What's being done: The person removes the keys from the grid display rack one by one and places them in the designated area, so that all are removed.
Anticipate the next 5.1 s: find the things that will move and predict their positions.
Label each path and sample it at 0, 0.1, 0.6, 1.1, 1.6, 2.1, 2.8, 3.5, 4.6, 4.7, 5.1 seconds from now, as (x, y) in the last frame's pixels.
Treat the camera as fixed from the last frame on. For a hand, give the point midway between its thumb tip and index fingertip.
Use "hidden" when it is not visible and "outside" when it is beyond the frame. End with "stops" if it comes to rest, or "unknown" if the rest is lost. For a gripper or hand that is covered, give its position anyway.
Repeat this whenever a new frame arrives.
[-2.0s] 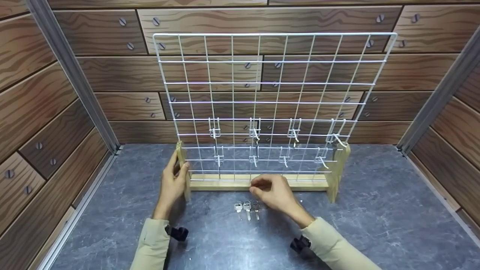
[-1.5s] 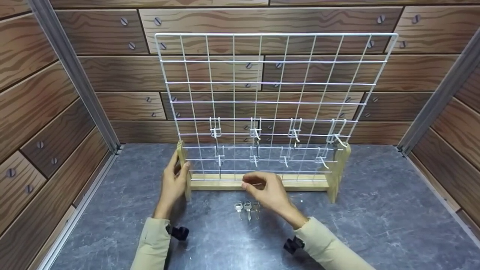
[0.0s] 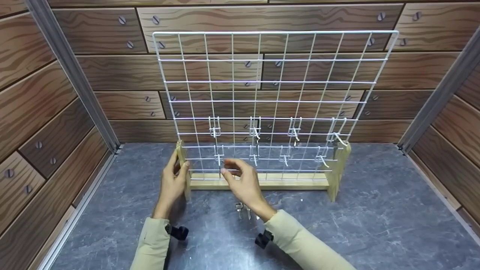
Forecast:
silver key on a ring: (220, 168) (220, 168) (219, 168) (218, 169) (216, 169) (218, 171) (219, 173) (224, 176) (242, 185) (244, 186) (251, 188)
right hand: (230, 168) (229, 167) (228, 166) (226, 167) (226, 167) (228, 169) (229, 169) (234, 172) (252, 180) (253, 181) (261, 182)

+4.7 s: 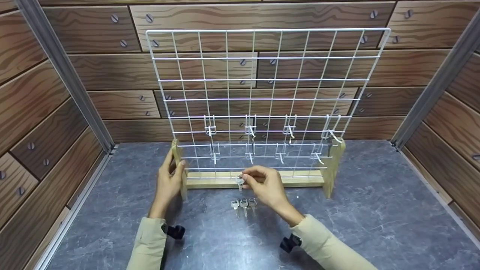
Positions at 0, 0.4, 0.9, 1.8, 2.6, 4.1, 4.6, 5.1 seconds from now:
silver key on a ring: (240, 184) (248, 186) (255, 190) (260, 202) (261, 206) stops
right hand: (250, 178) (257, 180) (264, 184) (267, 196) (268, 200) (271, 197) (273, 190) (280, 185)

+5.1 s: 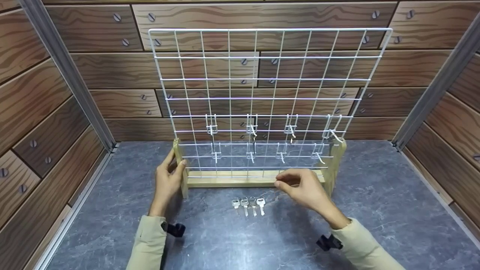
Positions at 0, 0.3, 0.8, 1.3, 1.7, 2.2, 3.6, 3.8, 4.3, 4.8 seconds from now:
right hand: (281, 184) (290, 177) (307, 167) (327, 153) (337, 147) (341, 143) stops

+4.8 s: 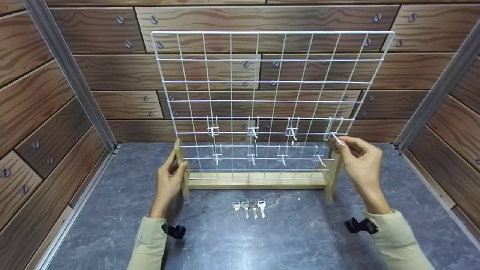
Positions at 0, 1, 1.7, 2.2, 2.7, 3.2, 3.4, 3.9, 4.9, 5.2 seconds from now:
silver key on a ring: (332, 148) (335, 151) (337, 153) (336, 156) (326, 162) (313, 168) (309, 169) (300, 174) (288, 183) (284, 185)
right hand: (341, 145) (345, 148) (347, 150) (346, 153) (337, 159) (324, 165) (320, 167) (310, 171) (298, 178) (293, 180)

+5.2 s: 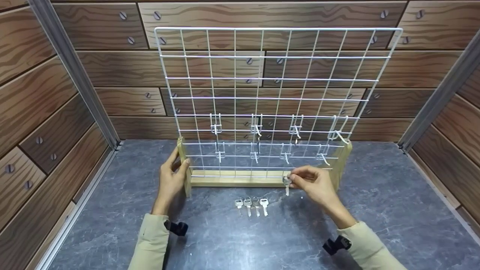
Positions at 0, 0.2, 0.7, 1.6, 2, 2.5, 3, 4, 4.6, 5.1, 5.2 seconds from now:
silver key on a ring: (287, 184) (284, 186) (279, 191) (275, 201) (275, 204) stops
right hand: (296, 179) (293, 181) (288, 187) (283, 195) (281, 198) (281, 198) (280, 199) (283, 198) (284, 191) (291, 178) (292, 176)

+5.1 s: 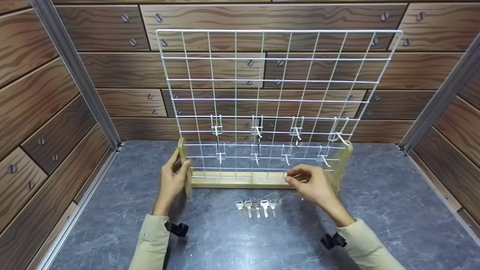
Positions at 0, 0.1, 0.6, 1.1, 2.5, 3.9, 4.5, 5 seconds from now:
dark metal key on a ring: (297, 141) (297, 141) (297, 141) (297, 141) (295, 144) (295, 145) (297, 149) (297, 152)
right hand: (291, 179) (293, 178) (298, 168) (305, 158) (304, 142) (305, 143) (308, 145) (309, 147)

